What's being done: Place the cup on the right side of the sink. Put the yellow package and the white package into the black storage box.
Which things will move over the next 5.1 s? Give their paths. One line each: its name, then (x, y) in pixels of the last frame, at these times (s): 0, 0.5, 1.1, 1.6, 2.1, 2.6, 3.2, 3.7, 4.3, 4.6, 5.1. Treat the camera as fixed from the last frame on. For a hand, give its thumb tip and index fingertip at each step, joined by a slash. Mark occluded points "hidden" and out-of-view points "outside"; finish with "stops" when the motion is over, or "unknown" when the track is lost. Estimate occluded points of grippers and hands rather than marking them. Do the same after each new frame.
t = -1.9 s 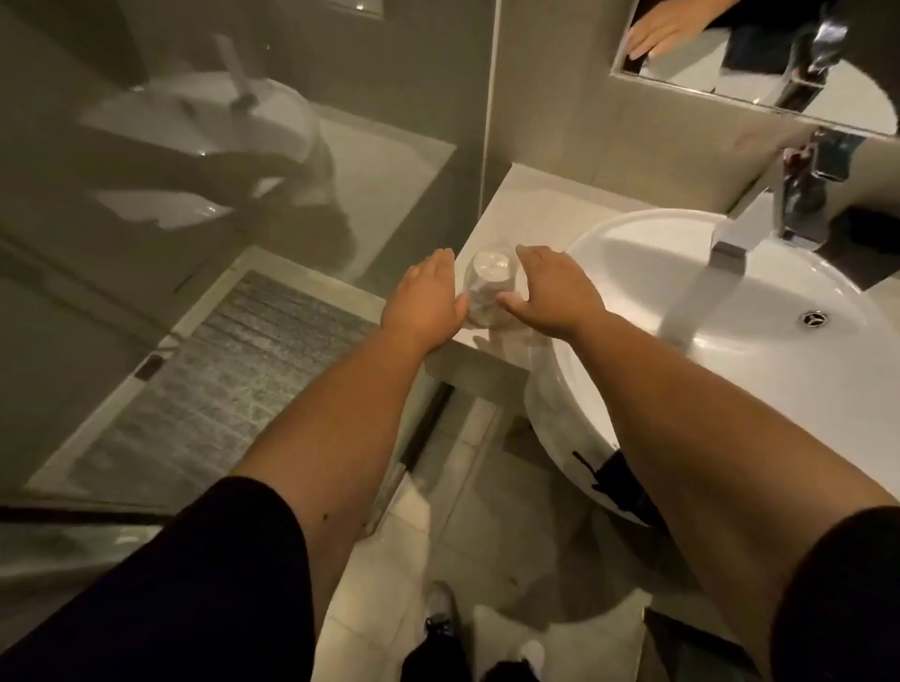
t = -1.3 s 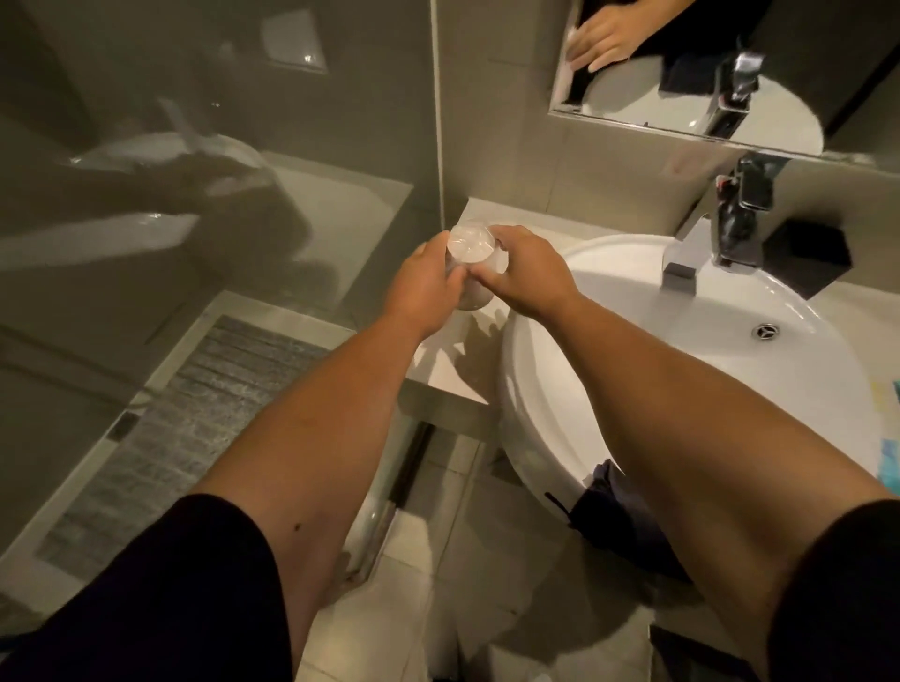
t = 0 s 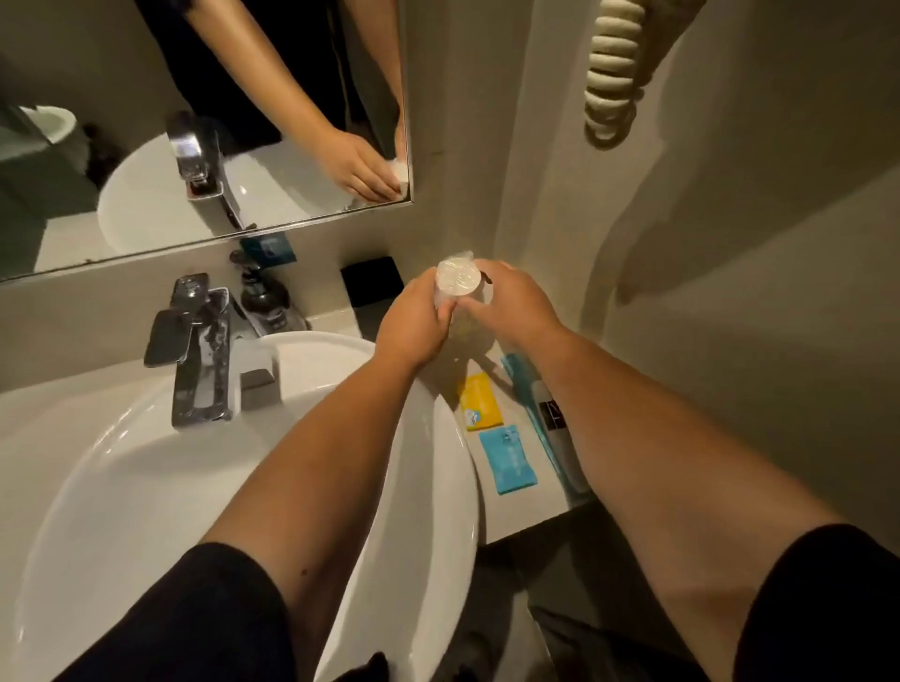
small yellow packet: (480, 401) (480, 401) (480, 401) (467, 399) (502, 439) (499, 461) (474, 362) (361, 268) (369, 280) (368, 286) (364, 290)
small blue packet: (508, 458) (508, 458) (508, 458) (508, 458) (508, 458) (502, 495) (490, 384) hidden hidden hidden hidden
left hand: (454, 291)/(450, 272) (451, 280)/(449, 262) (453, 306)/(450, 286) (394, 362)/(384, 357) stops
right hand: (455, 298)/(464, 265) (455, 283)/(466, 256) (464, 286)/(483, 251) (483, 389)/(488, 383) (500, 430)/(516, 426) (501, 448)/(516, 442) (472, 359)/(477, 355) (361, 260)/(361, 255) (368, 272)/(367, 265) (372, 267)/(373, 258) (425, 251)/(418, 257)

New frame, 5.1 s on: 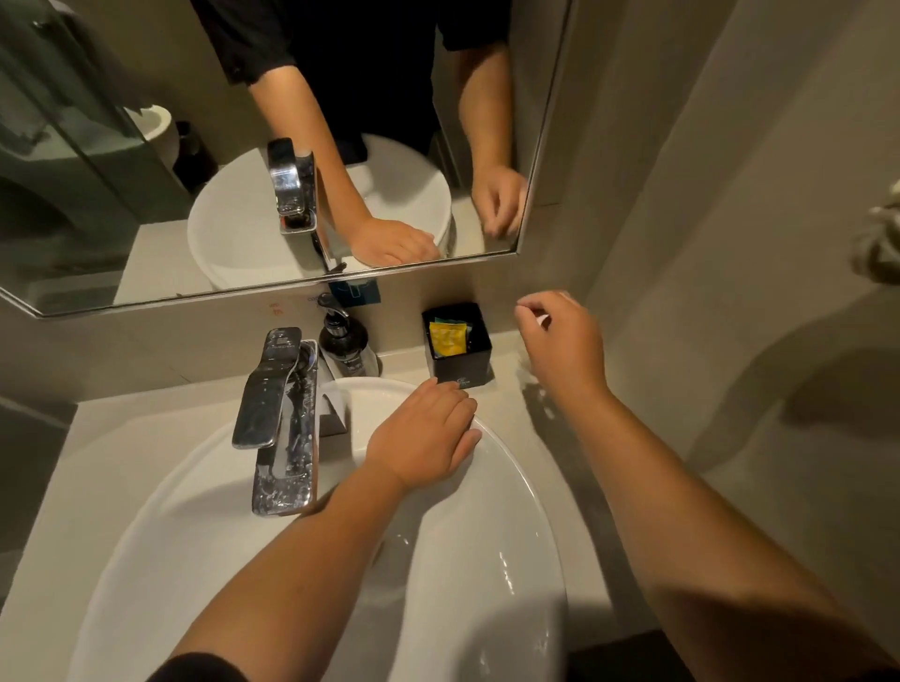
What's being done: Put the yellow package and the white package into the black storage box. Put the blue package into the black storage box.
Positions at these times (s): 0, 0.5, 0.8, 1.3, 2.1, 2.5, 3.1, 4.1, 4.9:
long white package with black label: hidden (646, 479) (645, 486) (628, 491) (478, 273) (463, 308) (466, 321) hidden hidden
long blue package: (642, 497) (642, 497) (642, 497) (642, 497) hidden hidden (617, 475) (470, 277) (464, 303)
left hand: (476, 429)/(465, 413) (476, 427)/(465, 414) (477, 427)/(464, 416) (476, 427)/(465, 413) (479, 427)/(466, 418) (479, 428)/(467, 414) (477, 426)/(466, 412) (477, 426)/(461, 421) (471, 423)/(463, 392)
right hand: (527, 310)/(517, 315) (627, 524)/(642, 503) (626, 522)/(634, 501) (632, 519)/(639, 502) (475, 273)/(482, 282) (463, 314)/(472, 310) (631, 513)/(641, 509) (467, 291)/(472, 300) (517, 355)/(526, 328)

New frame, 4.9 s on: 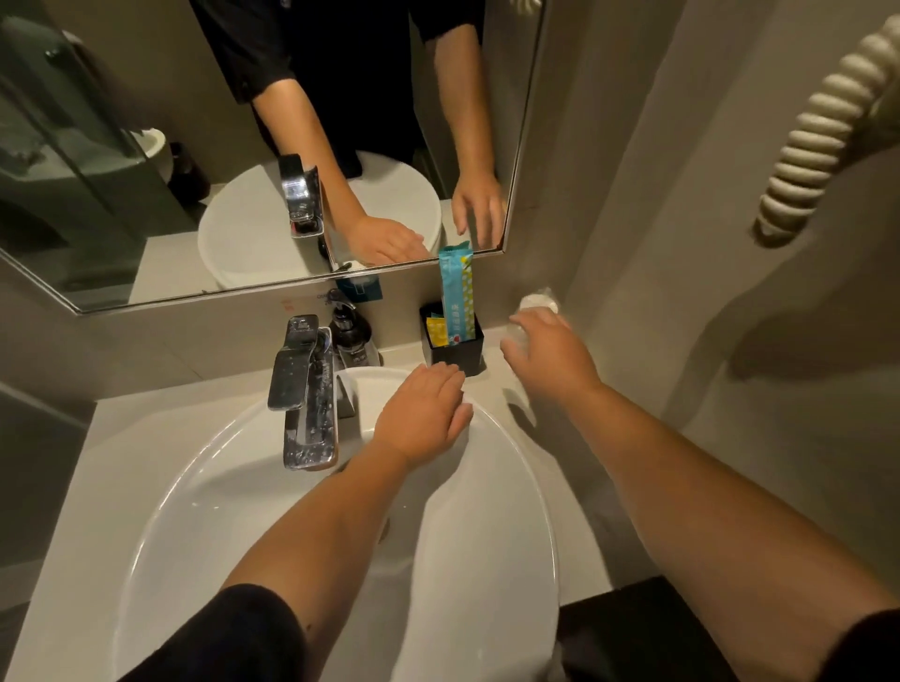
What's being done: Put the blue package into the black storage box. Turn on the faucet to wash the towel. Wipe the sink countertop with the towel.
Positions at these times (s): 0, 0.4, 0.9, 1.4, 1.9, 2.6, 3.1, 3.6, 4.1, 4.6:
dark navy towel: hidden outside outside outside outside outside outside (150, 510) (154, 394) (189, 408)
left hand: (467, 403)/(459, 377) (452, 452)/(437, 439) (454, 556)/(432, 530) outside outside outside outside outside/(7, 599) (41, 425)/(64, 398) (126, 441)/(139, 402)
right hand: (506, 340)/(513, 317) (492, 442)/(498, 406) (485, 556)/(490, 502) outside/(450, 643) outside outside outside (128, 578)/(135, 519) (209, 482)/(233, 428) (213, 476)/(239, 422)

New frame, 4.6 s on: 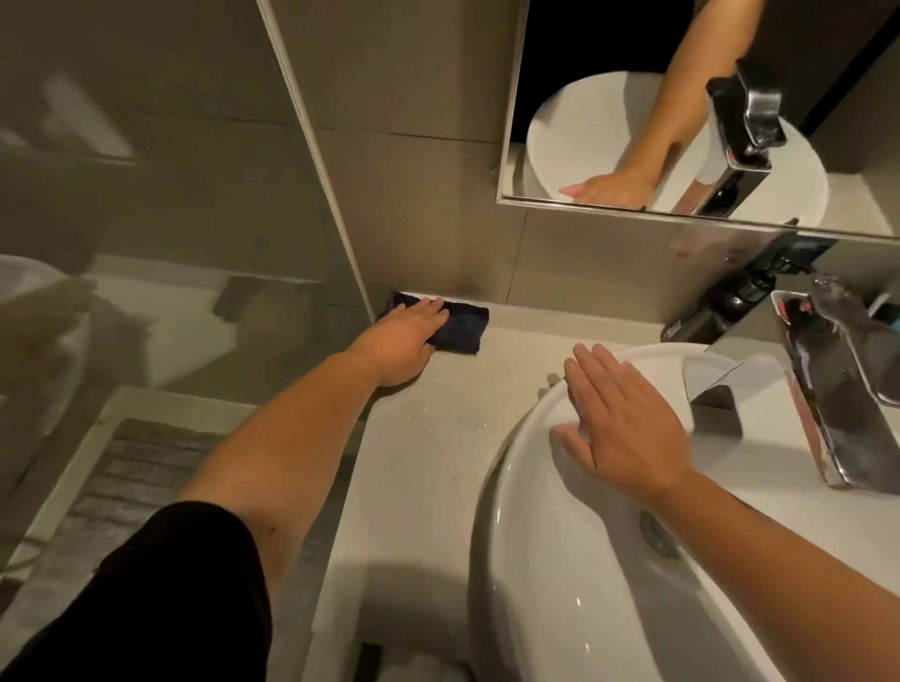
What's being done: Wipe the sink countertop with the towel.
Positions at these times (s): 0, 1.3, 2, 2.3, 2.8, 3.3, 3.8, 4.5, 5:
dark navy towel: (447, 323) (324, 587) (494, 350) (449, 468) (439, 651) (409, 549) (586, 326) (459, 444) (432, 590)
left hand: (427, 342)/(442, 306) (307, 580)/(335, 555) (480, 368)/(501, 332) (434, 508)/(459, 458) outside/(444, 647) (383, 561)/(411, 533) (571, 321)/(589, 296) (458, 478)/(487, 432) (435, 661)/(457, 590)
right hand: (557, 417)/(573, 366) (565, 434)/(609, 384) (562, 423)/(608, 371) (564, 426)/(611, 367) (564, 426)/(609, 364) (564, 432)/(612, 373) (562, 428)/(609, 382) (564, 426)/(612, 372) (566, 429)/(612, 368)

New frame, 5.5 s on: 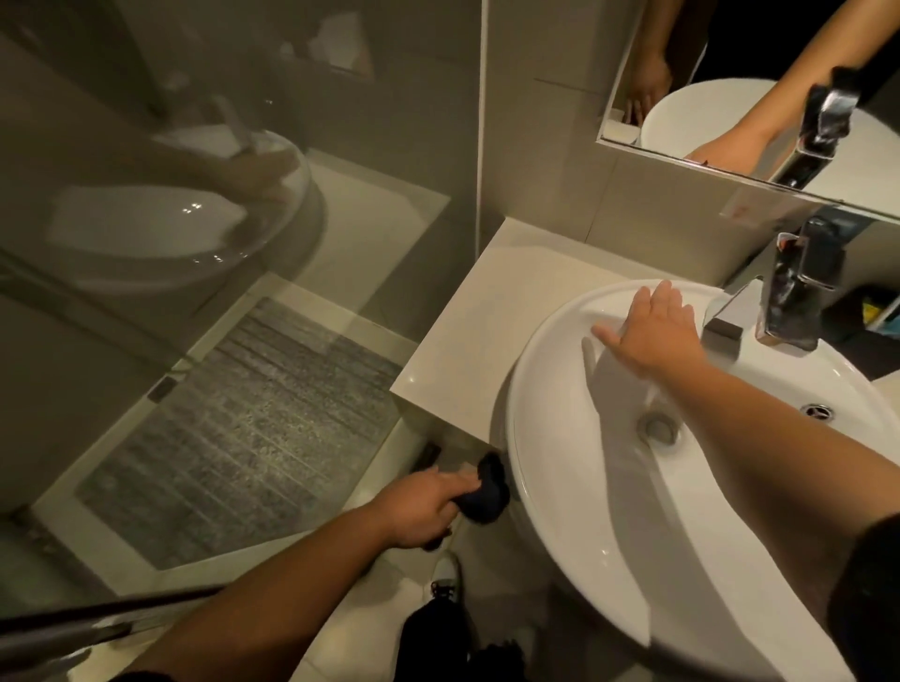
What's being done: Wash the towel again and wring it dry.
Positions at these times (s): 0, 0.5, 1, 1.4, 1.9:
dark navy towel: (481, 492) (564, 468) (601, 572) outside outside
left hand: (452, 500)/(481, 478) (526, 497)/(563, 425) (559, 643)/(592, 500) outside outside
right hand: (599, 325)/(651, 291) (598, 411)/(562, 462) (677, 543)/(667, 551) outside outside

